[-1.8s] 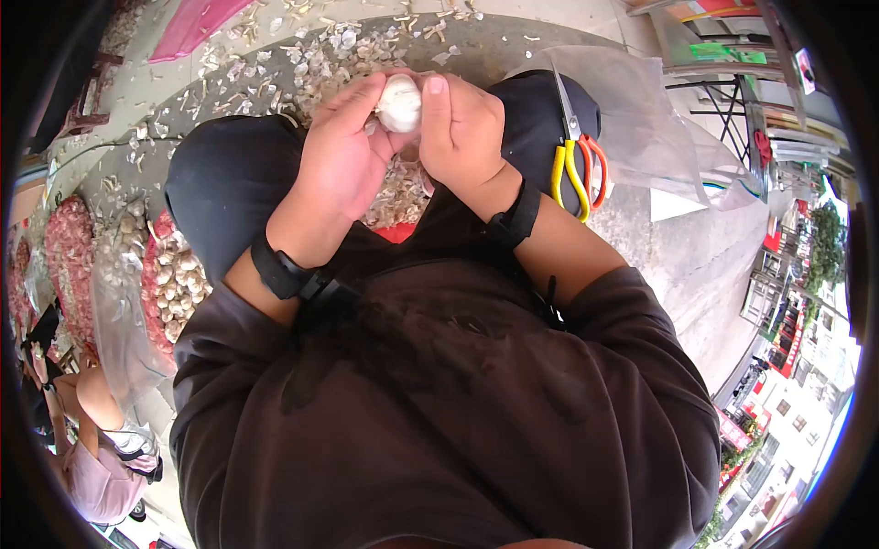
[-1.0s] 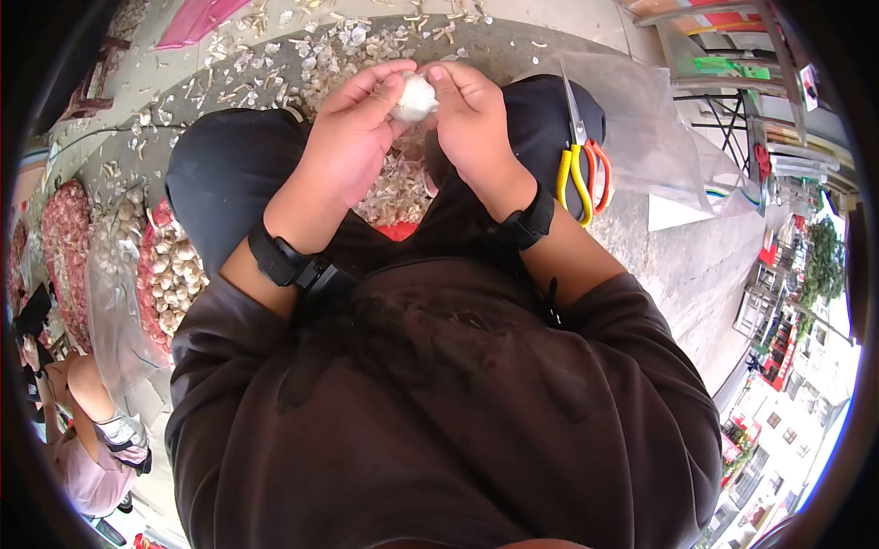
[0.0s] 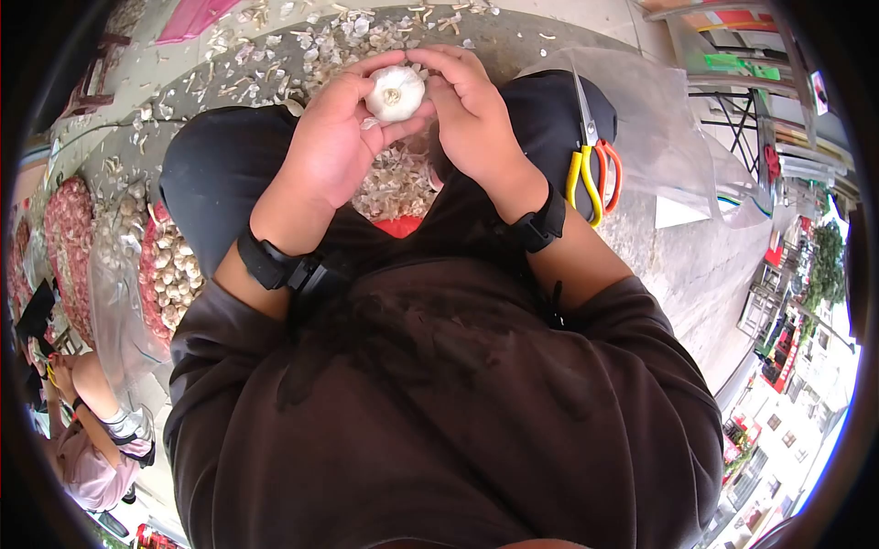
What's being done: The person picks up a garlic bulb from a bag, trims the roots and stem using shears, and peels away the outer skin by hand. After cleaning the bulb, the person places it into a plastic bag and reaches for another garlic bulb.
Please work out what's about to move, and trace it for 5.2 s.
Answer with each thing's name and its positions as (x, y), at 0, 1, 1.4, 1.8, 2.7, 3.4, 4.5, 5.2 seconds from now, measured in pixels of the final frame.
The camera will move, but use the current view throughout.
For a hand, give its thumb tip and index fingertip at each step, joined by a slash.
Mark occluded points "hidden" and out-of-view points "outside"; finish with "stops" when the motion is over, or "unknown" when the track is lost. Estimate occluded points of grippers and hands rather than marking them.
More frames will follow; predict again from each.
small white garlic bulb: (394, 93) (465, 69) (776, 163) hidden hidden hidden hidden hidden
yellow and orange handled shears: (591, 147) (591, 147) (591, 147) (591, 147) (591, 147) (591, 147) (601, 172) (577, 150)
clear plastic bag: (654, 130) (654, 130) (654, 130) (655, 169) (638, 177) (650, 155) stops
left hand: (372, 71)/(404, 57) (427, 119)/(435, 89) (419, 151)/(434, 127) (430, 160)/(439, 131) (413, 122)/(417, 115) (243, 146)/(291, 83) (291, 293)/(291, 296) (89, 150)/(99, 106)
right hand: (425, 79)/(418, 56) (433, 84)/(473, 57) (739, 138)/(757, 117) (662, 193)/(645, 167) (609, 131)/(588, 143) (753, 175)/(742, 175) (588, 198)/(608, 161) (575, 180)/(590, 125)

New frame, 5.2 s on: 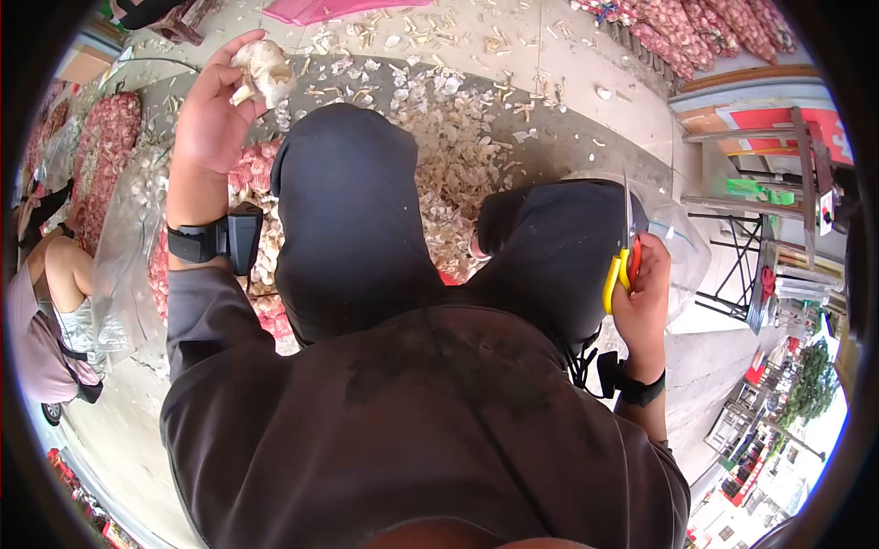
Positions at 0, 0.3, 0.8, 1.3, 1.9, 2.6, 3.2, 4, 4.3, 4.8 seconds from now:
large white garlic bulb: (264, 73) (529, 119) (542, 156) (548, 180) (534, 186) (542, 183) (534, 168) (538, 169) (522, 148) (533, 174)
yellow and orange handled shears: (626, 251) (615, 233) (570, 223) (575, 210) (623, 255) stops
left hand: (237, 68)/(261, 34) (507, 56)/(544, 83) (542, 119)/(552, 121) (562, 203)/(559, 154) (551, 174)/(558, 166) (537, 147)/(552, 164) (513, 134)/(536, 147) (526, 134)/(547, 157) (505, 126)/(524, 133) (532, 148)/(539, 169)
right hand: (617, 272)/(639, 235) (581, 264)/(645, 211) (541, 266)/(580, 197) (556, 215)/(583, 184) (615, 288)/(636, 254) (547, 175)/(551, 154) (522, 189)/(555, 142) (559, 170)/(547, 154) (531, 188)/(563, 138) (551, 183)/(552, 154)

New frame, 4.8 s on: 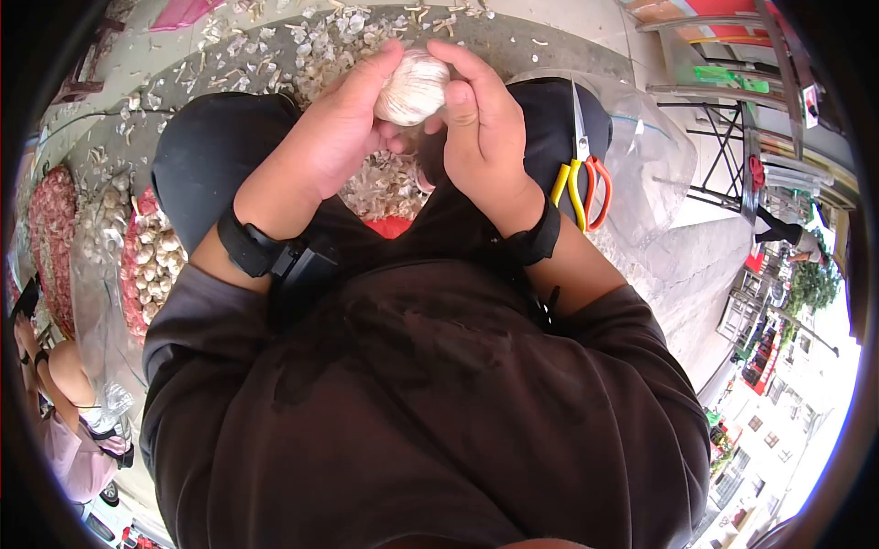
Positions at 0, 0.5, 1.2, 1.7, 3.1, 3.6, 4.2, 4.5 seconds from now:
large white garlic bulb: (412, 88) (423, 95) (423, 107) (416, 70) (405, 110) (423, 106) (415, 92) (402, 107)
left hand: (400, 55)/(423, 80) (401, 74)/(416, 80) (409, 68)/(426, 87) (378, 54)/(419, 64) (385, 56)/(417, 90) (431, 93)/(442, 69) (366, 39)/(419, 65) (375, 44)/(441, 80)
right hand: (438, 92)/(433, 55) (418, 91)/(422, 64) (446, 74)/(416, 66) (408, 81)/(429, 46) (442, 91)/(404, 78) (494, 71)/(411, 70) (425, 124)/(443, 69) (441, 130)/(442, 115)

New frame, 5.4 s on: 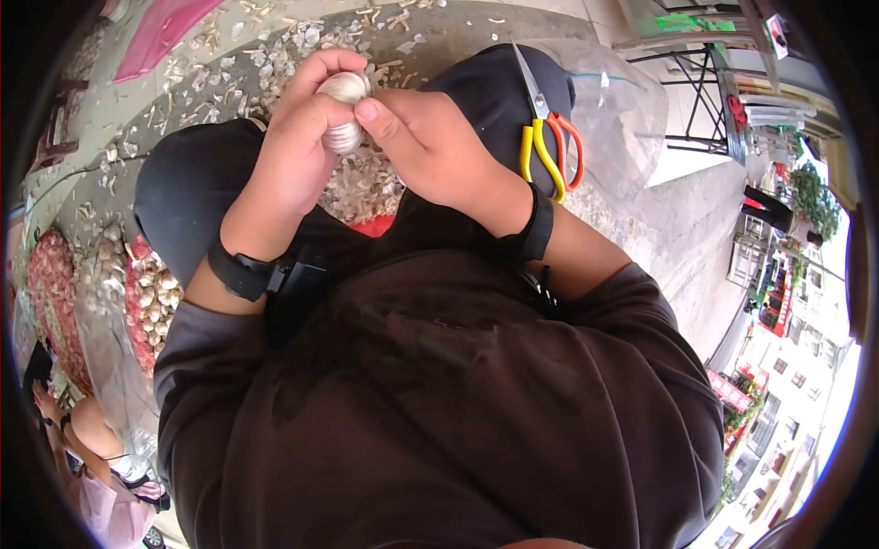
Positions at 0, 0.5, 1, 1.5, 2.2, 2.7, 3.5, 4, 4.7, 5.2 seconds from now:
large white garlic bulb: (343, 111) (345, 126) (277, 86) (298, 66) (317, 69) (329, 86) (308, 103) (311, 113) (303, 73) (314, 77)
yellow and orange handled shears: (544, 119) (544, 119) (544, 119) (552, 135) (438, 107) (427, 122) (423, 115) (432, 107) (416, 111) (426, 114)
left hand: (341, 104)/(364, 63) (330, 96)/(376, 77) (232, 71)/(269, 50) (215, 51)/(312, 15) (244, 52)/(335, 17) (264, 58)/(349, 41) (251, 50)/(342, 72) (245, 53)/(345, 78) (244, 52)/(315, 35) (265, 56)/(322, 40)
right hand: (356, 114)/(378, 137) (368, 125)/(377, 147) (564, 121)/(570, 77) (542, 176)/(569, 129) (425, 170)/(432, 79) (414, 168)/(411, 92) (415, 135)/(407, 92) (430, 141)/(408, 74) (400, 152)/(402, 81) (416, 140)/(416, 82)

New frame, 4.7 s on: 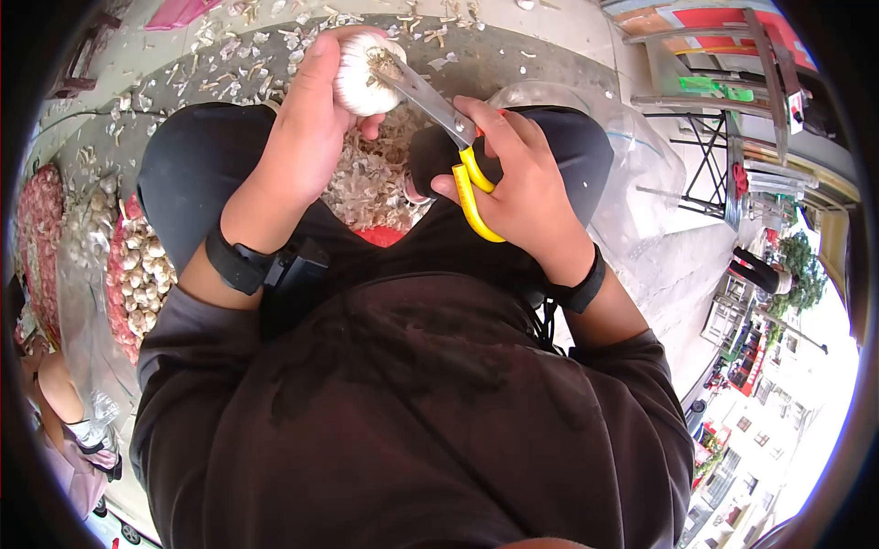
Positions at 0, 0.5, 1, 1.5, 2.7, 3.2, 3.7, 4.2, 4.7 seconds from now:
large white garlic bulb: (368, 74) (377, 82) (401, 89) (372, 96) (629, 174) hidden hidden hidden hidden
yellow and orange handled shears: (466, 141) (472, 145) (494, 131) (556, 206) (547, 219) stops
clear plastic bag: (637, 165) (637, 165) (637, 165) (637, 165) (624, 163) (621, 173) (618, 185) (625, 181) (624, 189)
left hand: (317, 33)/(386, 38) (335, 45)/(391, 45) (385, 69)/(409, 48) (395, 111)/(380, 73) (433, 139)/(441, 123) (427, 138)/(442, 123) (426, 145)/(437, 127) (423, 139)/(437, 122) (405, 108)/(419, 83)
right hand: (441, 178)/(462, 109) (456, 168)/(473, 113) (461, 155)/(491, 108) (561, 248)/(581, 194) (638, 157)/(621, 147) (602, 158)/(591, 147) (579, 146)/(567, 137) (634, 141)/(625, 135) (636, 176)/(658, 162)

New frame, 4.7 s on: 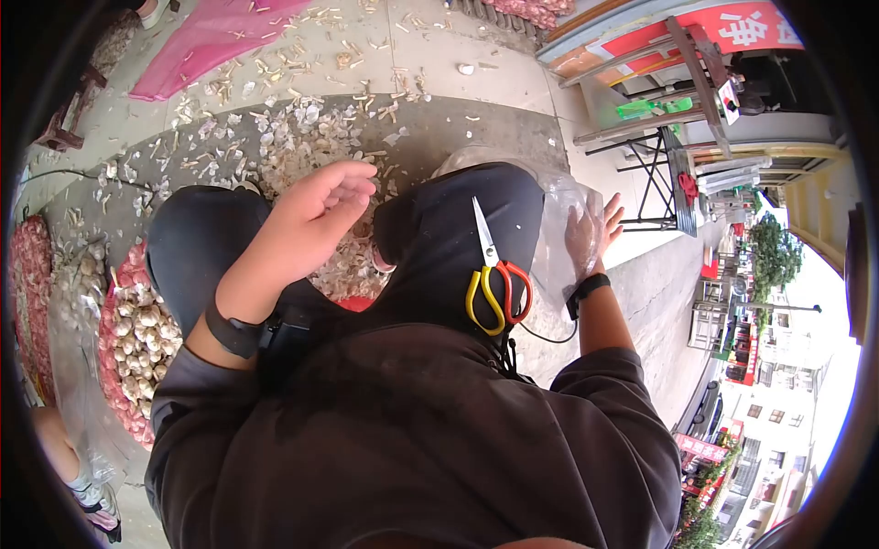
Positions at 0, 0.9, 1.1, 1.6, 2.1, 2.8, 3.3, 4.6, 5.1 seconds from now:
garlic bulb with long stem: hidden hidden hidden hidden (187, 141) (361, 166) (353, 155) (355, 201) (376, 198)
yellow and orange handled shears: (493, 265) (493, 265) (493, 265) (494, 266) (466, 232) (414, 226) (403, 215) (521, 221) (523, 219)
clear plastic bag: (563, 226) (575, 175) stops
left hand: (365, 193)/(374, 171) (212, 354)/(202, 348) (203, 331)/(190, 324) (179, 309)/(172, 314) (170, 157)/(199, 93) (366, 169)/(370, 137) (352, 153)/(365, 137) (356, 164)/(379, 163) (364, 157)/(377, 135)
right hand: (574, 212)/(593, 195) (547, 220)/(550, 213) (518, 255)/(525, 253) (491, 303)/(500, 265) (438, 305)/(455, 206) (393, 279)/(399, 204) (382, 249)/(397, 207) (525, 245)/(538, 211) (373, 222)/(381, 183)

